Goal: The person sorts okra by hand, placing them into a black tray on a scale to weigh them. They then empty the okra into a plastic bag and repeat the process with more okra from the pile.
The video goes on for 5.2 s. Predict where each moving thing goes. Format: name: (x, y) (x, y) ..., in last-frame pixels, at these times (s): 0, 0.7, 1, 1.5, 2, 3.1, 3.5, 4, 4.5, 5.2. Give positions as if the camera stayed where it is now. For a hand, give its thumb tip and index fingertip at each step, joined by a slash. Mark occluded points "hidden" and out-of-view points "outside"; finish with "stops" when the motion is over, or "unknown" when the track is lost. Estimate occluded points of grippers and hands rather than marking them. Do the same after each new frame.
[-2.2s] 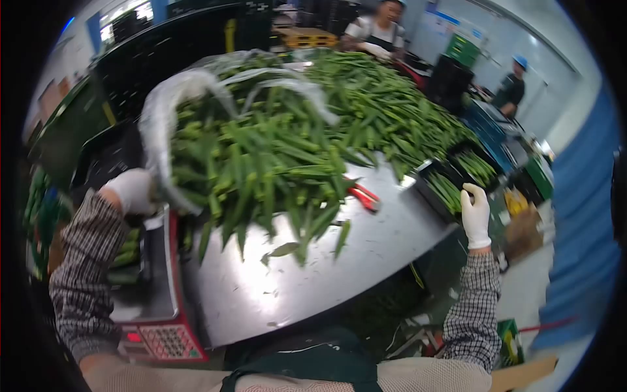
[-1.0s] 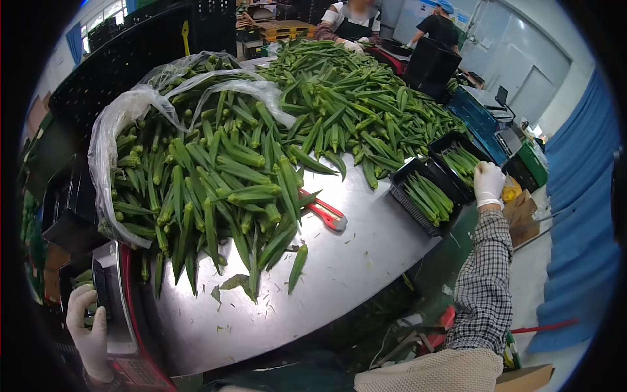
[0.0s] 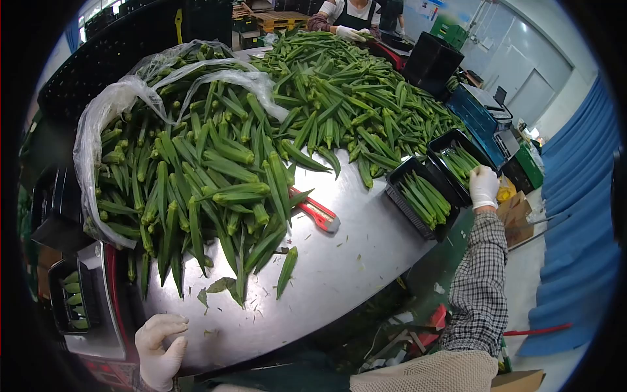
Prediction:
bunch of okra pods: hidden hidden hidden hidden (205, 332) (200, 334) (203, 330) (199, 327) (197, 326) (192, 328)
green leaf scrap: hidden hidden hidden hidden hidden (298, 281) (263, 298) (286, 316) stops
left hand: (190, 339)/(183, 330) (215, 366)/(224, 364) (199, 322)/(216, 319) (200, 316)/(217, 310) (200, 321)/(207, 312) (196, 321)/(206, 317) (203, 330)/(214, 321) (200, 327)/(207, 312) (188, 329)/(204, 308) (187, 325)/(197, 304)
right hand: (473, 172)/(477, 174) (419, 271)/(423, 270) (272, 224)/(270, 212) (256, 270)/(246, 252) (232, 229)/(244, 224) (265, 259)/(256, 268) (231, 302)/(229, 300) (290, 199)/(292, 185) (267, 292)/(253, 279) (195, 245)/(204, 202)

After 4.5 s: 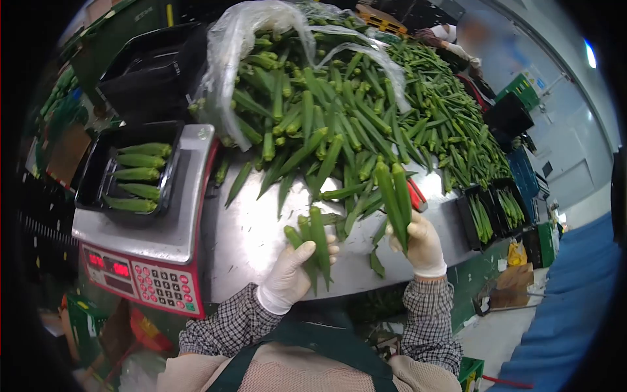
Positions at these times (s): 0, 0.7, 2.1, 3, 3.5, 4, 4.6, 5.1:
bunch of okra pods: (312, 246) (297, 248) stops
left hand: (309, 244)/(322, 230) (301, 242)/(311, 225) (277, 243)/(320, 221) (294, 239)/(311, 226) (295, 241)/(307, 229) (299, 242)/(310, 232) (301, 241)/(314, 232) (294, 243)/(309, 229)
right hand: (412, 226)/(392, 216) (334, 172)/(356, 142) (347, 234)/(350, 215) (398, 297)/(387, 280) (315, 190)/(318, 176) (392, 233)/(394, 217) (381, 212)/(366, 202) (339, 255)/(345, 236)

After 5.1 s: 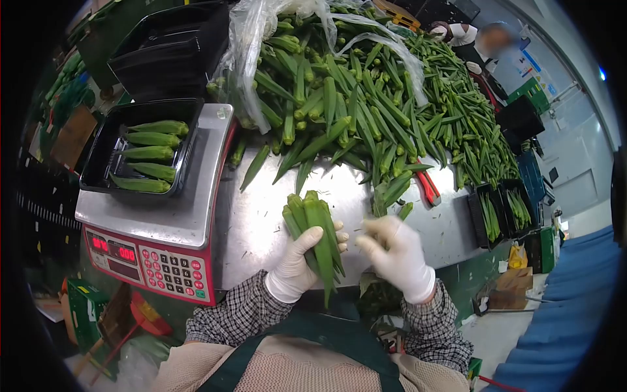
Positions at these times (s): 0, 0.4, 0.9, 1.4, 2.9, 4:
bunch of okra pods: (315, 240) (317, 239) (319, 239) (326, 245) (101, 176) (103, 174)
small okra pod: (404, 213) (404, 213) (409, 215) (376, 241) hidden hidden
left hand: (315, 229)/(328, 216) (321, 230)/(331, 216) (318, 230)/(331, 216) (323, 240)/(347, 216) (92, 164)/(95, 115) unknown
right hand: (359, 244)/(367, 225) (435, 272)/(433, 266) (404, 230)/(408, 241) (386, 261)/(382, 273) (337, 242)/(335, 238) (279, 209)/(278, 205)

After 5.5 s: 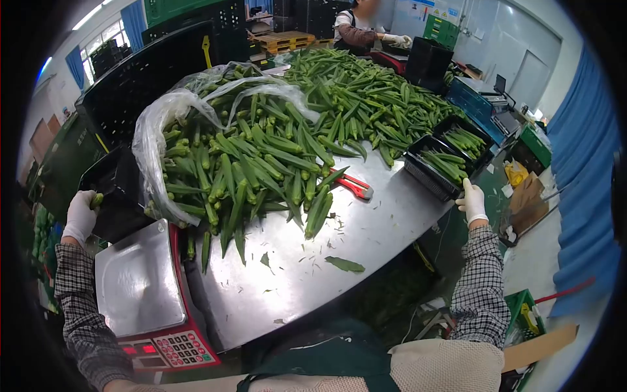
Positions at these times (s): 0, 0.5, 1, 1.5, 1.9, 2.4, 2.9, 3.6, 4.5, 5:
black plastic tray: (110, 181) (100, 241) (129, 279) (129, 287) stops
single okra pod: (96, 201) (105, 293) (135, 292) stops
bunch of okra pods: hidden hidden hidden (296, 258) (264, 286) (263, 292) (267, 287) (258, 287) (263, 289) (264, 290)
left hand: (95, 209)/(94, 196) (107, 292)/(98, 281) (140, 308)/(110, 272) (294, 321)/(300, 310) (248, 274)/(257, 269) (254, 274)/(265, 268) (251, 271)/(265, 262) (244, 274)/(254, 263) (253, 276)/(260, 262) (251, 276)/(262, 261)
right hand: (466, 179)/(462, 188) (421, 194)/(420, 187) (274, 199)/(278, 183) (323, 247)/(332, 251) (291, 268)/(294, 266) (255, 221)/(251, 210) (231, 213)/(221, 179) (291, 268)/(282, 261) (267, 219)/(268, 201) (294, 229)/(285, 229)

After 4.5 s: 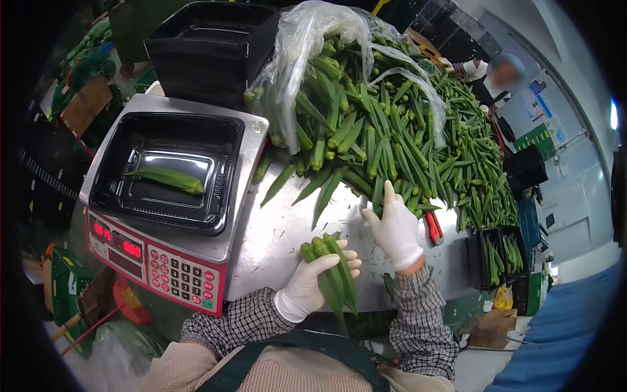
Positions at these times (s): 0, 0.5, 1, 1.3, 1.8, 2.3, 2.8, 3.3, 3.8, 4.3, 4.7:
bunch of okra pods: (331, 274) (331, 274) (332, 273) (330, 270) (333, 277) (330, 273) (330, 276) (330, 275) (338, 278) (338, 276) (346, 276)
long okra pod: hidden hidden hidden hidden hidden hidden (394, 187) (404, 250) (361, 271) (361, 271) hidden
left hand: (336, 257)/(342, 244) (333, 256)/(344, 244) (337, 259)/(342, 244) (335, 257)/(338, 245) (334, 261)/(346, 248) (333, 259)/(343, 245) (332, 255)/(344, 248) (331, 256)/(344, 249) (341, 263)/(357, 251) stops
right hand: (372, 207)/(385, 192) (407, 244)/(390, 232) (375, 210)/(374, 199) (329, 141)/(349, 123) (471, 251)/(462, 246) (377, 186)/(382, 163) (435, 183)/(423, 188) (423, 218)/(415, 227) (411, 200)/(417, 189) (441, 184)/(436, 179) (400, 239)/(397, 225)

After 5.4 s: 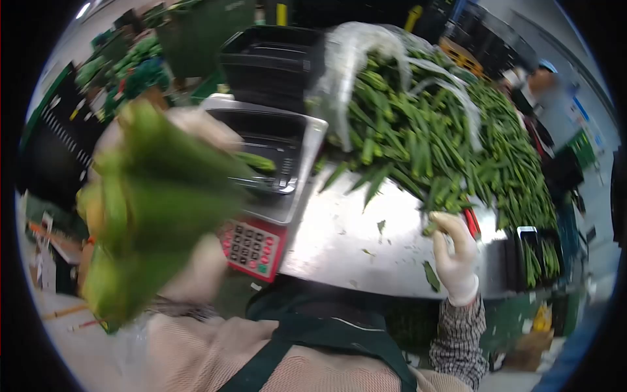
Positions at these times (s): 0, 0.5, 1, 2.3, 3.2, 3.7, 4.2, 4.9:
bunch of okra pods: (157, 206) (252, 153) stops
small bunch of okra pods: hidden hidden (435, 233) (397, 253) (396, 255) (390, 256) (394, 254) (395, 250)
short okra pod: hidden hidden (444, 221) (444, 221) (437, 218) (376, 274) (377, 271) hidden
left hand: (196, 222)/(180, 93) (276, 190)/(296, 124) (416, 253)/(418, 250) (395, 238)/(403, 235) (394, 239)/(405, 235) (392, 237)/(403, 236) (392, 234)/(406, 233) (400, 248)/(406, 232)
right hand: (439, 232)/(439, 216) (461, 233)/(461, 225) (448, 253)/(450, 249) (435, 244)/(433, 231) (440, 219)/(439, 207) (461, 211)/(462, 194) (463, 226)/(455, 229) (453, 205)/(454, 189)

